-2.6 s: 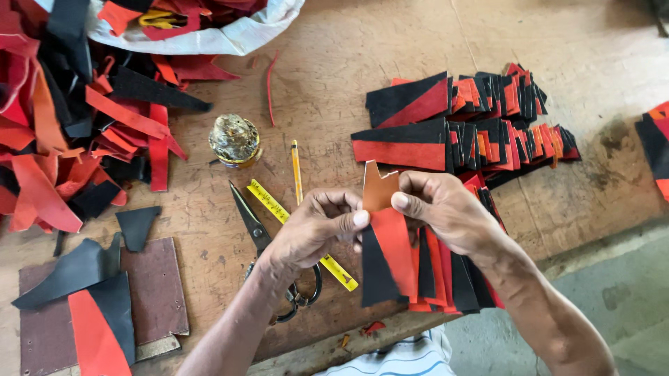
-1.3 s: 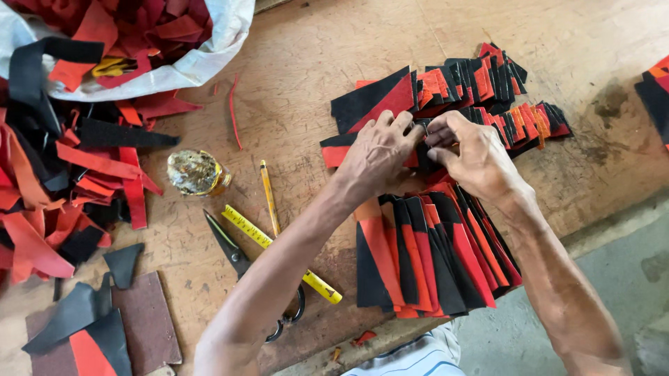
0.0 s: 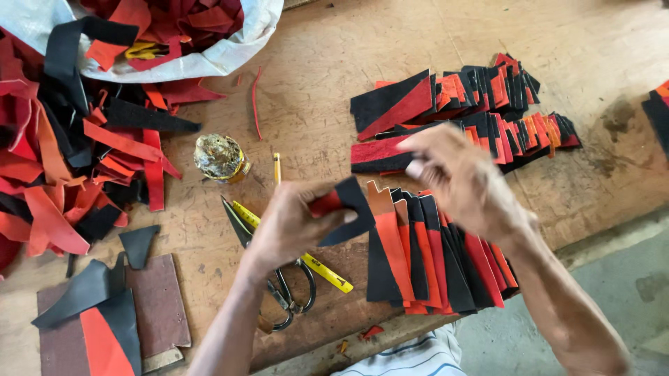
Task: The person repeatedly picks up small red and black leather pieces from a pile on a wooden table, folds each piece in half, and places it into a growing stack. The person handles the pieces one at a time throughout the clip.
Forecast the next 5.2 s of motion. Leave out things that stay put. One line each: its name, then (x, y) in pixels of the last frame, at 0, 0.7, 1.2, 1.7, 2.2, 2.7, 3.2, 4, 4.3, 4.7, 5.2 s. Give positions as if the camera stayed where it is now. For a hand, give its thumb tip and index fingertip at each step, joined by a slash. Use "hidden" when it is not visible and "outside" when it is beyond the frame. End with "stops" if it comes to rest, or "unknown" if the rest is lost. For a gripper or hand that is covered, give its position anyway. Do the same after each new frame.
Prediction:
orange-red and black leather panel: (332, 209) (315, 260) (342, 249) (325, 245) (326, 240) (326, 238) (324, 239) (323, 240) stops
black leather strip: (355, 204) (366, 236) (373, 258) (379, 232) (384, 207) (373, 208) (374, 210) (374, 211) (373, 212) (374, 214) (373, 219)
left hand: (352, 215)/(355, 197) (360, 293)/(365, 287) (360, 257)/(355, 246) (349, 238)/(361, 222) (341, 211)/(347, 195) (341, 207)/(351, 193) (340, 207)/(351, 196) (341, 209)/(351, 196) (341, 208)/(351, 197) (340, 211)/(352, 207) (341, 210)/(352, 208)
right hand: (409, 167)/(401, 148) (388, 247)/(373, 187) (387, 217)/(373, 177) (377, 248)/(361, 236) (383, 197)/(383, 185) (365, 197)/(360, 182) (364, 199)/(361, 184) (363, 199)/(359, 185) (362, 200)/(358, 186) (361, 201)/(355, 189) (359, 205)/(354, 192)

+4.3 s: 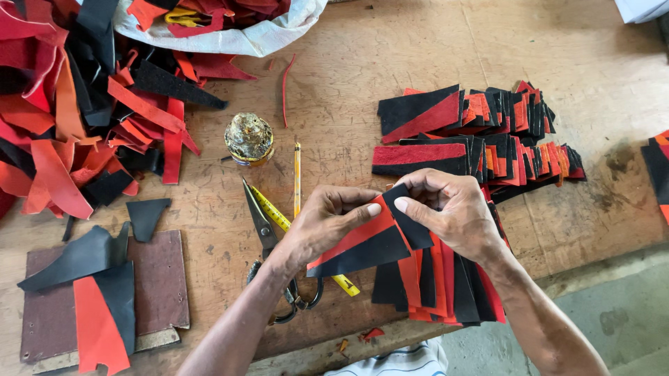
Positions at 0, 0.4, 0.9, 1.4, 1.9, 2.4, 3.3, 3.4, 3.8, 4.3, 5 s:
orange-red and black leather panel: (362, 240) (361, 244) (361, 245) (360, 247) (361, 248) (358, 254) (426, 226) (416, 224) (415, 224) (410, 223) (410, 232)
black leather strip: (410, 217) (411, 220) (408, 225) (405, 222) (406, 223) (407, 234) (381, 214) (374, 216) (370, 221) (369, 221) (374, 231)
left hand: (379, 210)/(387, 200) (379, 212)/(387, 210) (380, 212)/(387, 211) (383, 231)/(390, 223) (385, 228)/(390, 223) (385, 220)/(383, 222) (381, 225)/(391, 200) (386, 218)/(388, 195) (368, 200)/(375, 185) (365, 200)/(372, 185) (376, 207)/(385, 200)
right hand: (400, 205)/(396, 190) (400, 205)/(393, 192) (396, 209)/(391, 196) (402, 221)/(398, 211) (401, 220)/(397, 211) (391, 209)/(392, 208) (411, 205)/(409, 187) (406, 211)/(405, 199) (402, 204)/(394, 196) (398, 196)/(396, 195) (394, 206)/(396, 205)

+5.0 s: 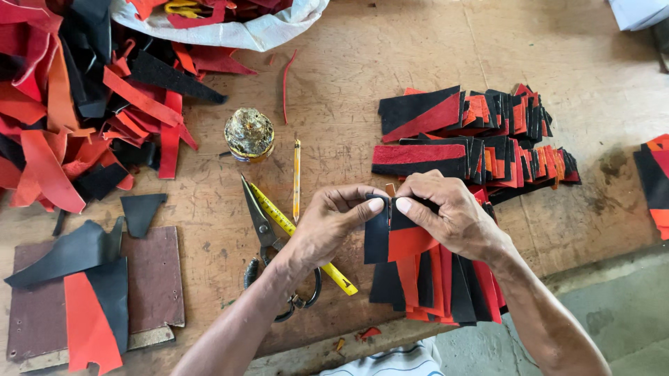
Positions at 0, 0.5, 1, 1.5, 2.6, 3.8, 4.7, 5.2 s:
orange-red and black leather panel: (413, 231) (413, 235) (413, 237) (409, 233) (405, 232) (414, 242) (424, 244) (418, 234)
black leather strip: (376, 230) (377, 233) (377, 234) (372, 225) (368, 226) (372, 222) (374, 230) (376, 213)
left hand: (379, 206)/(387, 199) (381, 210)/(388, 204) (382, 213)/(390, 209) (379, 209)/(381, 192) (377, 210)/(381, 198) (380, 217)/(379, 196) (383, 216)/(389, 203) (378, 208)/(385, 184)
right hand: (397, 205)/(399, 204) (397, 211)/(401, 209) (396, 214)/(401, 213) (396, 217)/(400, 211) (391, 217)/(394, 208) (392, 227)/(398, 226) (396, 213)/(410, 218) (402, 200)/(405, 207)

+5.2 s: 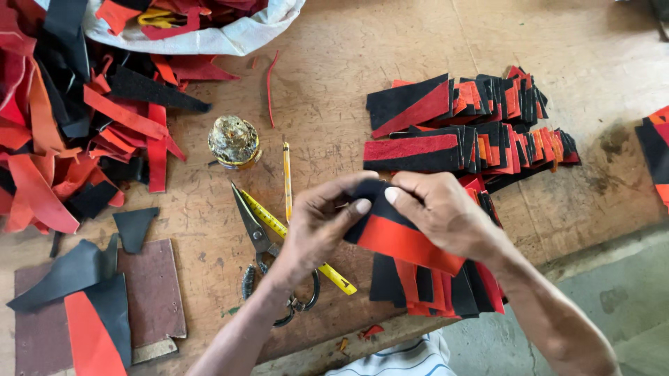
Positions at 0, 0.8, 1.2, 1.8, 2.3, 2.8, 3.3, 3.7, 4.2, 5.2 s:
orange-red and black leather panel: (408, 230) (386, 255) (392, 251) (394, 251) (390, 260) stops
black leather strip: (361, 211) (386, 191) (405, 198) (418, 197) (419, 196) (420, 195) (420, 194) hidden hidden hidden
crimson and black leather panel: (411, 153) (411, 153) (411, 153) (411, 153) (405, 154) (396, 159) (414, 109) (356, 206) (342, 243) (340, 237)
black-handled scissors: (262, 244) (262, 244) (262, 244) (246, 255) stops
yellow measuring tape strip: (298, 241) (298, 241) (306, 240) (279, 265) stops
left hand: (365, 206)/(372, 180) (346, 195)/(359, 180) (351, 270)/(341, 277) (324, 329)/(330, 295) (459, 166)/(470, 133) (450, 156)/(465, 137) (463, 123)/(464, 116) (414, 225)/(404, 212) (386, 244)/(387, 207) (365, 216)/(372, 205)
right hand: (390, 195)/(394, 202) (408, 205)/(405, 201) (414, 209)/(424, 201) (419, 212)/(429, 191) (506, 147)/(499, 116) (507, 143)/(499, 111) (493, 149)/(493, 124) (480, 181)/(484, 167) (425, 250)/(385, 243) (389, 211)/(385, 198)

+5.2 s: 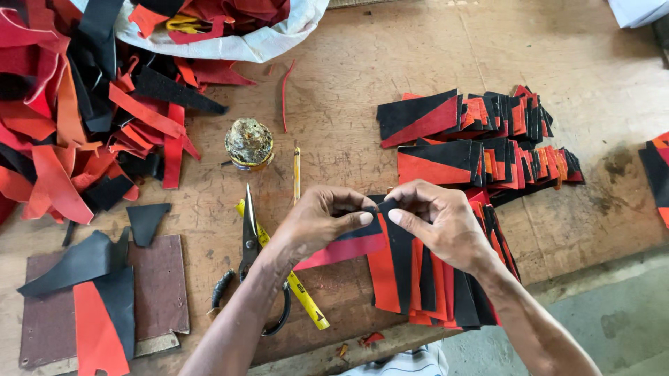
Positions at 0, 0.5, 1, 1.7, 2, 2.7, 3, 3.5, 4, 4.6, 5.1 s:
crimson and black leather panel: (343, 242) (345, 242) (344, 243) (347, 245) (347, 244) (346, 246) (347, 246) (369, 241) (403, 207) (410, 204) (403, 210)
small black leather piece: (392, 215) (391, 216) (391, 219) (392, 221) (391, 222) (394, 223) (393, 224) (377, 182) (362, 198) (365, 201) (362, 205)
left hand: (369, 219)/(376, 209) (370, 219)/(375, 209) (372, 220)/(375, 211) (374, 224)/(377, 214) (373, 222)/(378, 213) (373, 223)/(378, 218) (375, 225)/(377, 220) (362, 199)/(365, 188) (368, 209)/(366, 180) (362, 200)/(364, 187) (363, 193)/(371, 193)
right hand: (393, 215)/(389, 202) (390, 214)/(383, 199) (390, 217)/(382, 201) (388, 216)/(382, 204) (387, 214)/(385, 206) (389, 217)/(384, 209) (389, 217)/(386, 211) (390, 204)/(390, 172) (393, 215)/(389, 198) (395, 207)/(392, 192) (389, 204)/(389, 198)

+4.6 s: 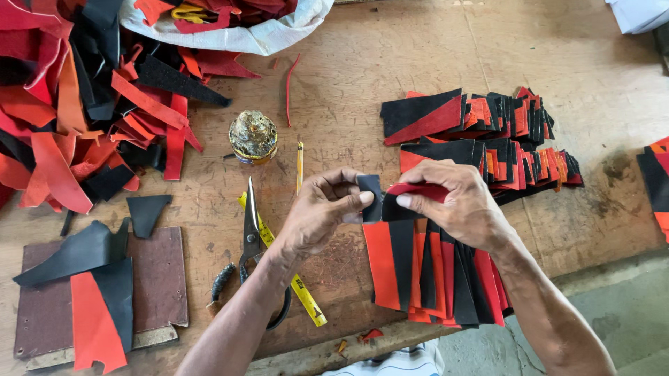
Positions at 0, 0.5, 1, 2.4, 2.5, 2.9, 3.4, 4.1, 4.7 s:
crimson and black leather panel: (414, 202) (407, 207) (408, 208) (409, 216) (409, 217) (413, 215) (414, 228) stops
small black leather piece: (370, 197) (367, 202) (369, 205) (371, 215) (372, 215) (375, 216) (379, 228) stops
left hand: (367, 196)/(369, 183) (369, 189)/(375, 189) (374, 195)/(381, 194) (377, 205)/(382, 201) (376, 206)/(380, 201) (379, 205)/(387, 204) (382, 222)/(392, 219) (385, 223)/(390, 220) (384, 224)/(389, 205)
right hand: (400, 204)/(397, 188) (394, 201)/(394, 194) (392, 203)/(398, 195) (391, 210)/(400, 207) (391, 211)/(401, 207) (398, 208)/(403, 199) (399, 231)/(399, 224) stops

